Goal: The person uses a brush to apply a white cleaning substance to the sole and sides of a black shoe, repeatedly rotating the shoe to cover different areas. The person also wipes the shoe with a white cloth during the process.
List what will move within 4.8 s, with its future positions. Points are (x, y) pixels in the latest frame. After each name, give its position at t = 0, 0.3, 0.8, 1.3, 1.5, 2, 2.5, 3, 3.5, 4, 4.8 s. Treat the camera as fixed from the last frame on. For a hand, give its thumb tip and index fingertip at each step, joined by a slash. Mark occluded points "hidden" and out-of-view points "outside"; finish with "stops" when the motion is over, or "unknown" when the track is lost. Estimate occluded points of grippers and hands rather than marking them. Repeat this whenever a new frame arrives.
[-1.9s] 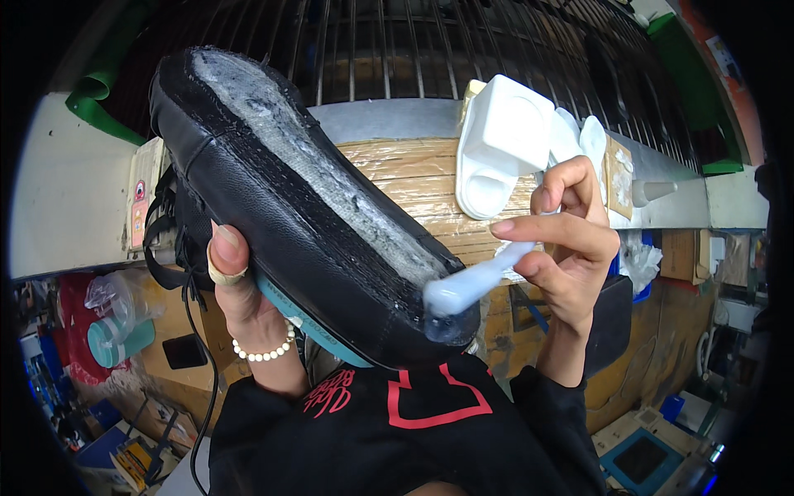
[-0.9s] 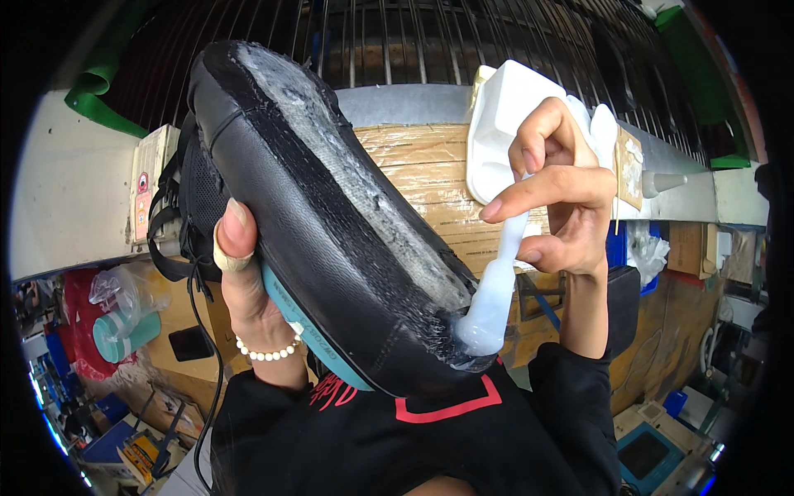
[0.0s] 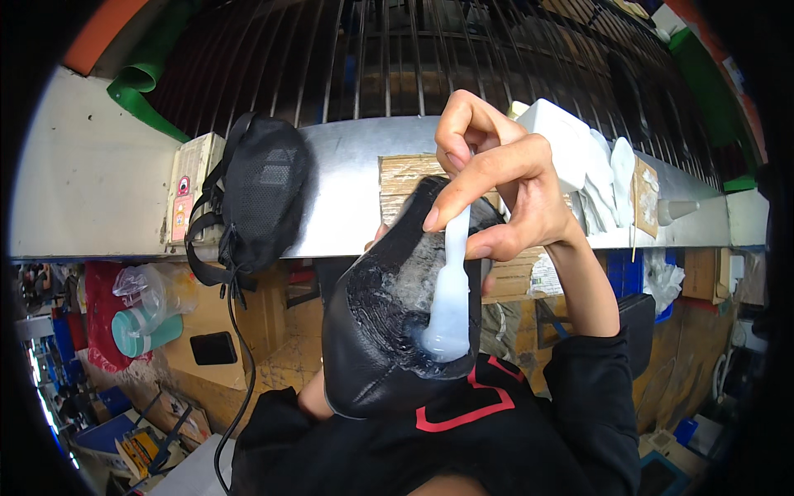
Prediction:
black leather shoe on teal last: (397, 310) (413, 311) (432, 314) (462, 325) (480, 326) (465, 328) (495, 332) (410, 298) (184, 110) (179, 160) (424, 124)
white toothbrush-style brush: (454, 273) (447, 274) (464, 256) (454, 263) (466, 273) (484, 281) (475, 279) (571, 154) (557, 218) (559, 233) (544, 186)
left hand: (400, 242)/(456, 232) (430, 279)/(478, 247) (486, 342)/(535, 292) (448, 267)/(501, 228) (458, 279)/(511, 231) (460, 399)/(531, 293) (436, 424)/(532, 292) (211, 316)/(334, 130) (141, 295)/(185, 103) (236, 167)/(196, 83) (448, 207)/(359, 149)
right hand: (457, 274)/(430, 219) (448, 265)/(427, 225) (466, 253)/(449, 221) (460, 255)/(445, 215) (479, 269)/(453, 221) (498, 278)/(464, 224) (495, 271)/(467, 226) (583, 179)/(578, 165) (563, 234)/(574, 226) (569, 246)/(576, 245) (542, 222)/(601, 162)

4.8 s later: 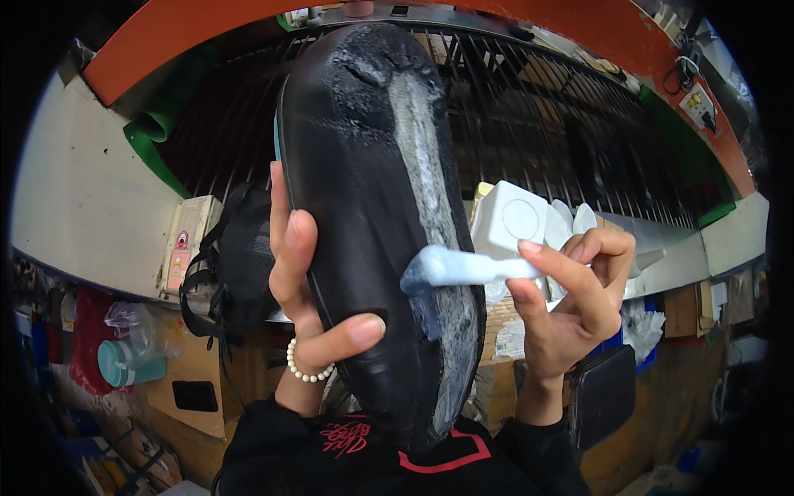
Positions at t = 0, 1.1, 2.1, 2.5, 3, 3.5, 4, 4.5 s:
black leather shoe on teal last: (378, 229) (431, 259) (407, 270) (412, 274) (392, 271) (365, 261) (383, 271) (380, 276)
white toothbrush-style brush: (478, 268) (545, 263) (513, 314) (516, 323) (504, 257) (485, 301) (505, 317) (504, 355)
left hand: (398, 288)/(331, 251) (426, 323)/(440, 381) (401, 329)/(337, 267) (396, 330)/(324, 238) (343, 303)/(253, 187) (286, 283)/(216, 204) (316, 288)/(241, 185) (312, 284)/(230, 168)
right hand: (479, 296)/(524, 244) (544, 267)/(575, 207) (518, 321)/(536, 261) (513, 323)/(531, 260) (510, 288)/(527, 246) (494, 315)/(522, 264) (497, 326)/(514, 269) (488, 353)/(509, 303)

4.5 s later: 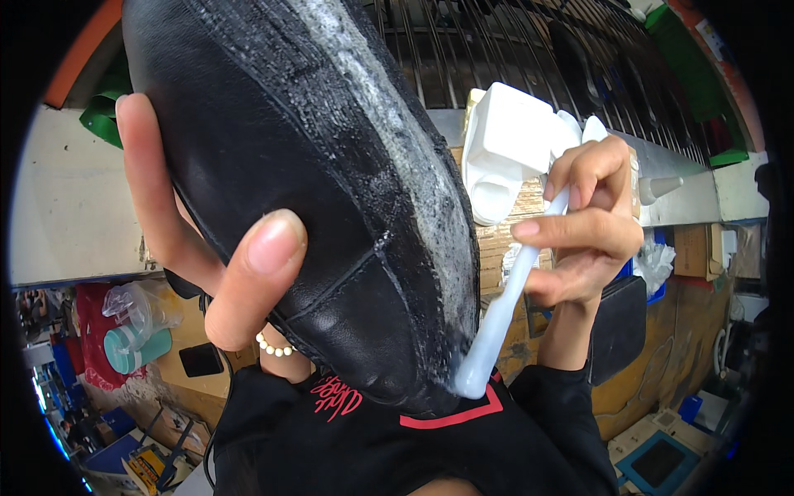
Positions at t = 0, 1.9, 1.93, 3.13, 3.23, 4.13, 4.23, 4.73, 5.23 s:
black leather shoe on teal last: (323, 192) (336, 220) (337, 220) (229, 249) (253, 246) (318, 200) (317, 201) (339, 220) (341, 221)
white toothbrush-style brush: (511, 291) (504, 297) (492, 289) (521, 212) (531, 220) (449, 221) (453, 186) (503, 286) (477, 261)
left hand: (211, 217)/(130, 108) (350, 158)/(267, 133) (354, 160)/(272, 133) (284, 162)/(206, 128) (281, 161)/(203, 128) (317, 151)/(219, 114) (333, 158)/(232, 117) (334, 153)/(229, 96) (356, 172)/(259, 95)
right hand: (491, 287)/(515, 220) (488, 287)/(510, 216) (486, 280)/(508, 211) (533, 225)/(546, 220) (539, 230)/(550, 228) (461, 244)/(493, 179) (466, 223)/(491, 163) (487, 311)/(498, 220) (468, 266)/(484, 178)

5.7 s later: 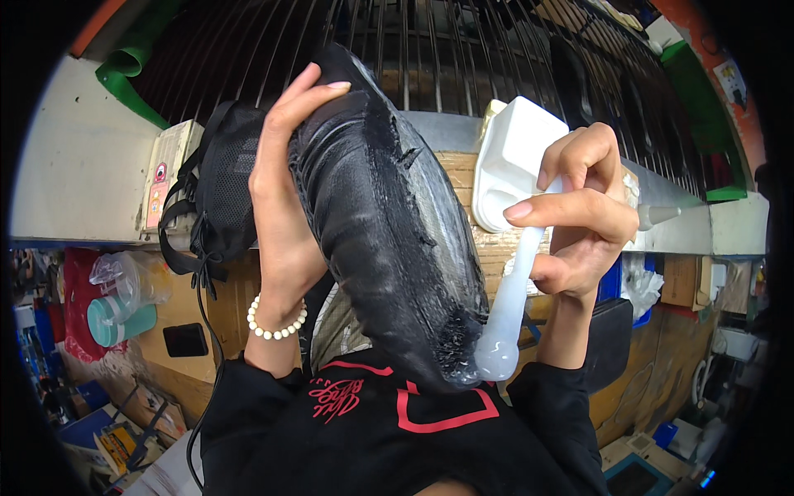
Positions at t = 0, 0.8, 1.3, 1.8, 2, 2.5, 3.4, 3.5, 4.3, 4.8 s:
black leather shoe on teal last: (385, 223) (415, 261) (411, 272) (405, 286) (390, 293) (364, 292) (255, 202) (252, 201) (271, 171) (312, 105)
white toothbrush-style brush: (516, 279) (490, 240) (488, 262) (457, 271) (454, 265) (358, 213) (579, 125) (589, 135) (668, 312) (467, 184)
white insole-shaped cloth: hidden hidden hidden hidden hidden hidden hidden (599, 156) (614, 312) (368, 272)
left hand: (385, 184)/(336, 86) (432, 254)/(425, 158) (427, 308)/(442, 218) (407, 330)/(445, 249) (396, 335)/(441, 255) (335, 329)/(407, 259) (199, 222)/(285, 100) (202, 235)/(276, 96) (230, 132)/(325, 92) (199, 123)/(320, 61)
right hand: (496, 307)/(509, 210) (473, 246)/(492, 169) (477, 257)/(490, 180) (469, 268)/(476, 185) (474, 273)/(463, 206) (414, 208)/(407, 180) (573, 143)/(577, 138) (580, 152)/(581, 143) (628, 310)/(632, 306) (398, 273)/(399, 248)

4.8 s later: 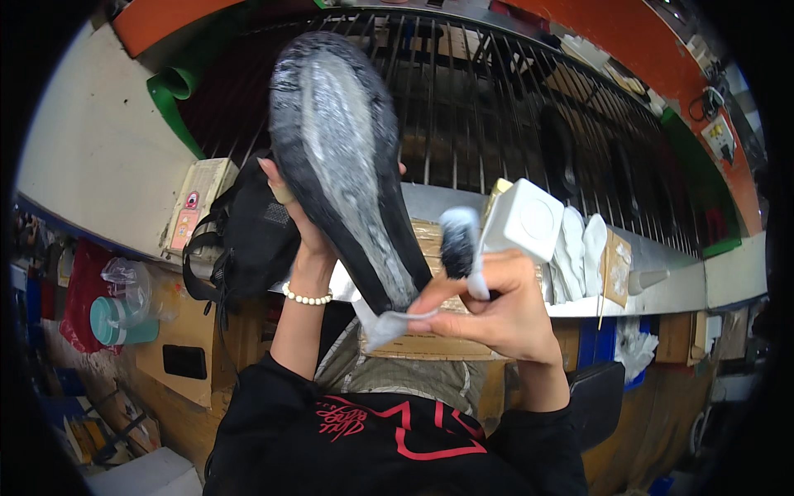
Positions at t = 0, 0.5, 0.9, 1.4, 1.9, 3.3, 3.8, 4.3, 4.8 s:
black leather shoe on teal last: (347, 174) (369, 201) (389, 220) (373, 230) (346, 238) (370, 276) (351, 263) (391, 266) (399, 265)
white toothbrush-style brush: (471, 260) (494, 74) (542, 68) (447, 89) (513, 216) (525, 268) (519, 290) (570, 286) (459, 291)
white insole-shaped cloth: (387, 324) (374, 217) (393, 214) (376, 195) (340, 204) (371, 239) (346, 219) (394, 243) (405, 248)
left hand: (248, 169)/(357, 134) (273, 211)/(355, 165) (294, 209)/(380, 175) (289, 182)/(368, 171) (268, 196)/(359, 182) (317, 226)/(386, 238) (319, 228)/(389, 233) (320, 228)/(379, 222) unknown
right hand: (411, 326)/(414, 306) (410, 171)/(428, 143) (427, 122)/(485, 85) (364, 200)/(427, 124) (425, 302)/(479, 231) (521, 297)/(523, 285) (528, 303)/(532, 293) (572, 296)/(556, 290) (479, 287)/(479, 260)

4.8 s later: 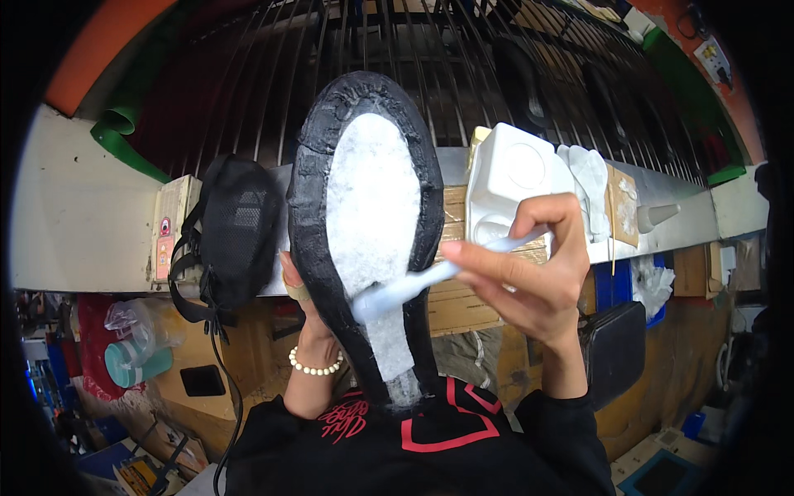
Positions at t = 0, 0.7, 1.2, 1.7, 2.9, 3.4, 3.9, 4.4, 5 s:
black leather shoe on teal last: (375, 246) (388, 242) (357, 235) (344, 154) (379, 70) stops
white toothbrush-style brush: (434, 274) (464, 215) (434, 288) (615, 225) (620, 256) (616, 259) (519, 244) (521, 245) (569, 226)
white insole-shaped cloth: (374, 228) (393, 236) (351, 198) (337, 109) (376, 58) stops
black leather shoe on teal last: (521, 84) (521, 84) (521, 84) (521, 84) (505, 66) (503, 49) (294, 218) (235, 253) (351, 246)
right hand: (460, 263)/(449, 235) (496, 206)/(495, 162) (463, 282)/(442, 265) (603, 238)/(599, 229) (616, 267)/(609, 260) (613, 274)/(605, 266) (531, 259)/(533, 248) (530, 259)/(538, 248) (578, 242)/(567, 238)

